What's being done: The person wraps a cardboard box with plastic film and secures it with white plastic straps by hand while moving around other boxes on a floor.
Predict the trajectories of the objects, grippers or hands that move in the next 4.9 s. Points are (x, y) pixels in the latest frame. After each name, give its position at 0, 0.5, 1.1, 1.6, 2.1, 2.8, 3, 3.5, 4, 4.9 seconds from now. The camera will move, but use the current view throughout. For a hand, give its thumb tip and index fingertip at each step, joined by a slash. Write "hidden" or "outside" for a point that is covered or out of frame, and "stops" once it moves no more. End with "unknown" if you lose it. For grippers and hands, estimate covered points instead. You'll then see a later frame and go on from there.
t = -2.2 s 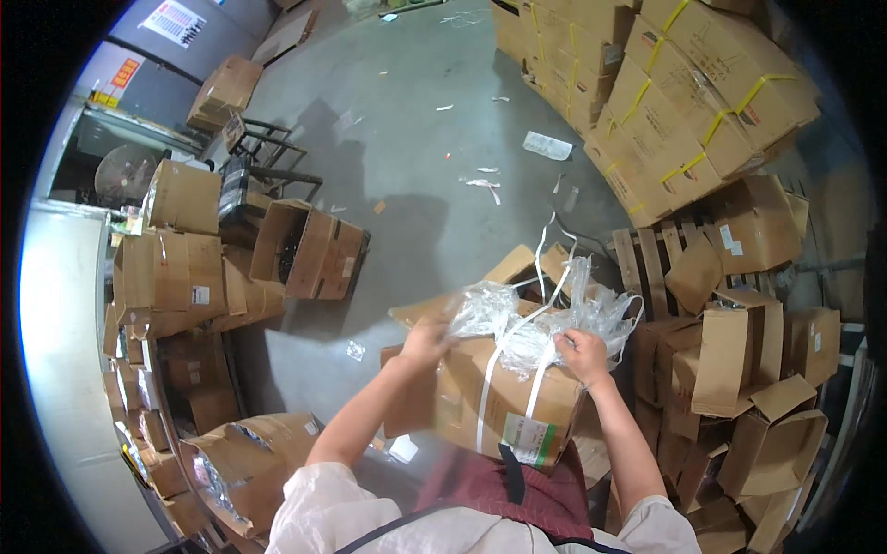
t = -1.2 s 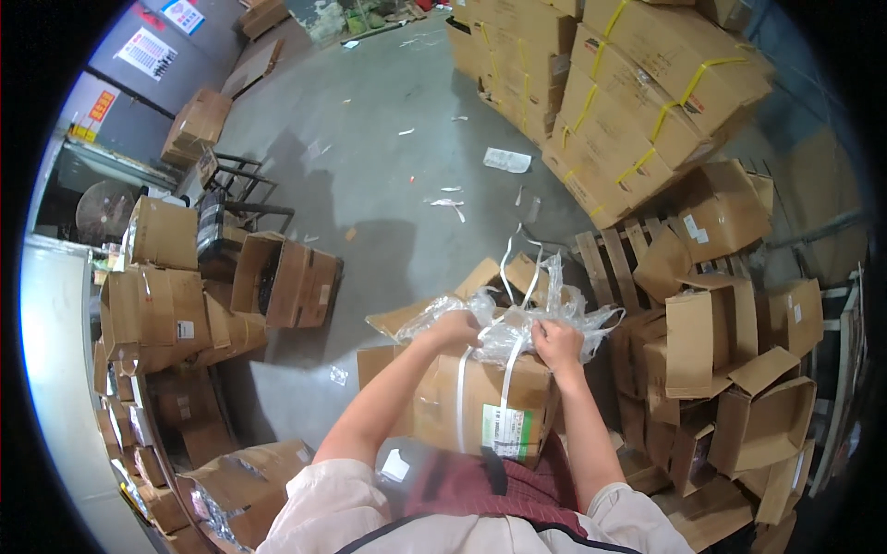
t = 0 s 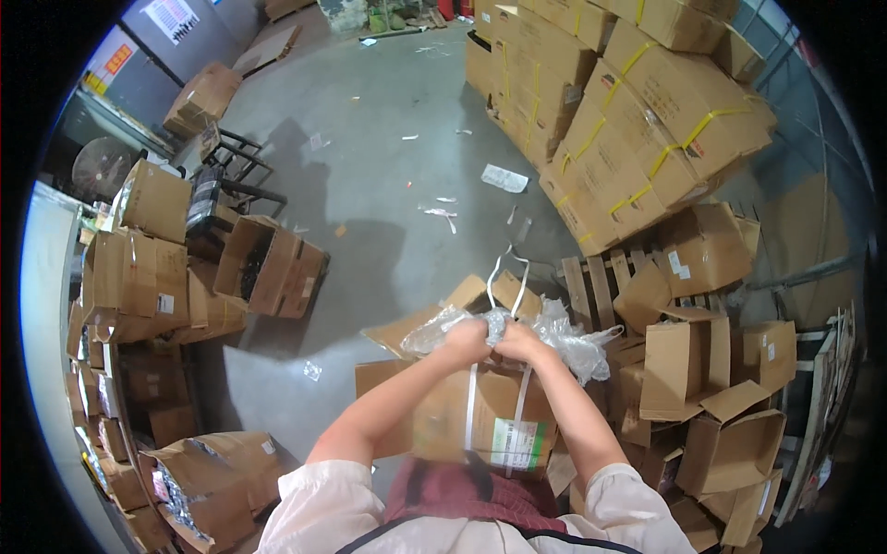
cardboard box with white straps: (485, 402) (489, 410) (488, 420) (477, 419) (496, 371) (479, 349) (479, 335) (476, 339) (498, 339) (530, 352)
clear plastic film: (534, 335) (546, 345) (569, 371) (573, 394) (585, 409) (559, 381) (554, 377) (550, 382) (573, 394) (599, 406)
left hand: (488, 351)/(481, 340) (492, 372)/(490, 343) (519, 360)/(507, 354) (519, 369)/(515, 355) (521, 386)/(517, 367) (530, 339)/(522, 324) (506, 363)/(489, 335) (507, 365)/(496, 357) (518, 373)/(515, 376) (525, 372)/(522, 374)
right hand: (493, 350)/(502, 334) (511, 363)/(521, 336) (515, 388)/(529, 354) (506, 401)/(545, 376) (516, 413)/(550, 388) (488, 411)/(496, 392) (491, 411)/(498, 394) (487, 405)/(493, 400) (538, 401)/(537, 398) (552, 409)/(556, 408)

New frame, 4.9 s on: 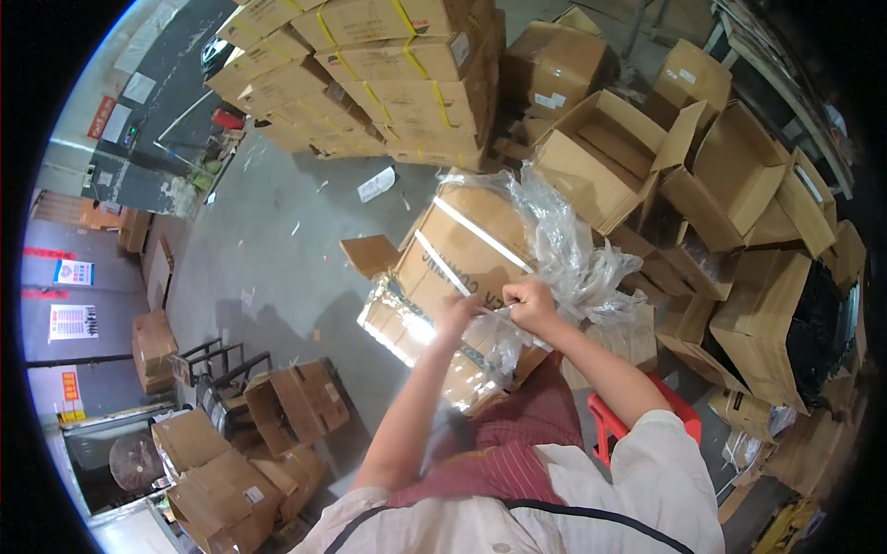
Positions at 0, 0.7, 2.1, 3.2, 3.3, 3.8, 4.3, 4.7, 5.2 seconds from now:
cardboard box with white straps: (457, 284) (447, 290) (442, 298) (421, 309) (428, 303) (445, 292) (460, 284) (464, 280) (456, 276)
clear plastic film: (557, 266) (551, 270) (535, 265) (516, 269) (519, 269) (528, 264) (488, 259) (484, 267) (502, 269)
left hand: (476, 300)/(479, 303) (469, 303)/(457, 295) (449, 313)/(439, 312) (435, 323)/(429, 321) (444, 325)/(436, 316) (480, 308)/(479, 306) (401, 333)/(406, 331) (431, 281)/(430, 266) (464, 260)/(464, 279)
right hand: (515, 306)/(518, 303) (488, 300)/(484, 290) (545, 255)/(547, 239) (474, 301)/(477, 298) (474, 365)/(479, 358) (495, 361)/(490, 352) (520, 269)/(535, 237) (507, 277)/(509, 264) (529, 288)/(516, 273)

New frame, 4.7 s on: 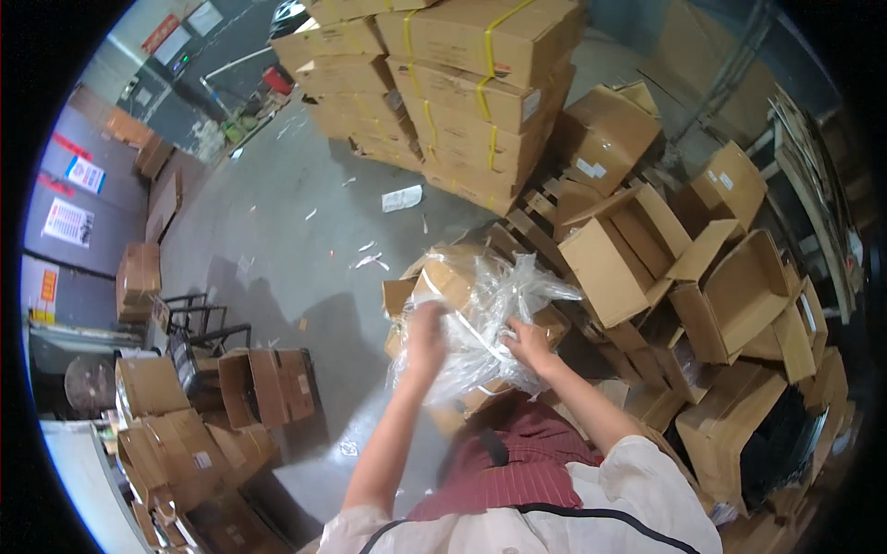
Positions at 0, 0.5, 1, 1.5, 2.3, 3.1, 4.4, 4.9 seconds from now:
cardboard box with white straps: (464, 330) (457, 323) (464, 329) (453, 337) (458, 335) (448, 329) (445, 325) (453, 326)
clear plastic film: (488, 325) (502, 329) (510, 338) (498, 349) (499, 364) (495, 348) (520, 336) (519, 346)
left hand: (436, 328)/(440, 314) (468, 308)/(462, 325) (464, 311)/(459, 314) (463, 327)/(458, 326) (462, 319)/(466, 326) (460, 332)/(459, 340) (443, 341)/(442, 346) (461, 342)/(459, 349)
right hand: (504, 338)/(510, 326) (522, 354)/(513, 337) (522, 374)/(515, 361) (518, 375)/(513, 368) (516, 329)/(521, 324) (551, 276)/(537, 256) (578, 252)/(585, 246) (501, 331)/(476, 311)

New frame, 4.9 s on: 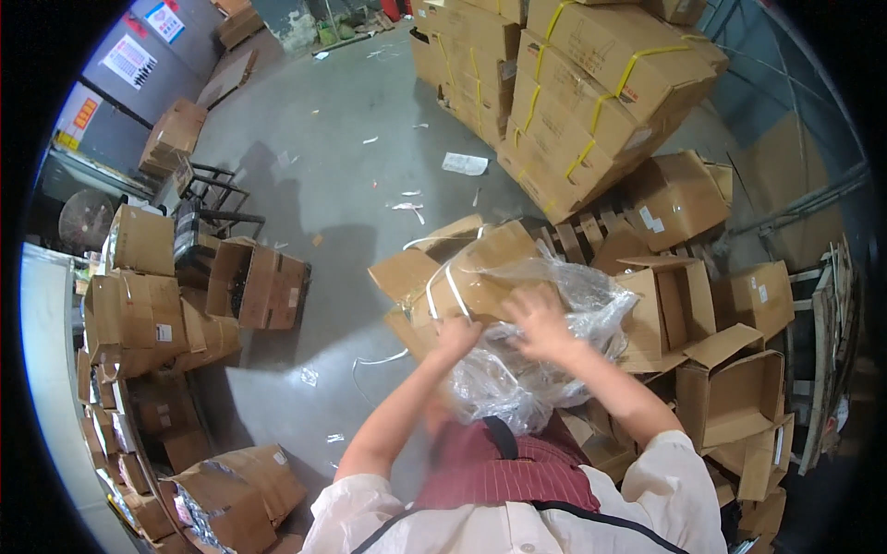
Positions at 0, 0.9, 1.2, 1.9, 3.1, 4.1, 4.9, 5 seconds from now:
cardboard box with white straps: (478, 305) (473, 316) (481, 318) (456, 302) (447, 313) (440, 285) (455, 299) (455, 297)
clear plastic film: (538, 353) (565, 357) (558, 368) (551, 328) (541, 369) (485, 349) (504, 375) (506, 375)
left hand: (480, 324)/(473, 329) (499, 355)/(485, 349) (498, 361)/(486, 357) (451, 347)/(445, 353) (468, 285)/(466, 296) (391, 346)/(388, 342) (490, 367)/(484, 356) (486, 366)/(481, 355)
right hand: (527, 332)/(514, 301) (498, 309)/(502, 271) (521, 254)/(522, 245) (638, 212)/(635, 192) (509, 357)/(509, 315) (527, 324)/(517, 309) (501, 352)/(496, 350) (503, 352)/(498, 348)

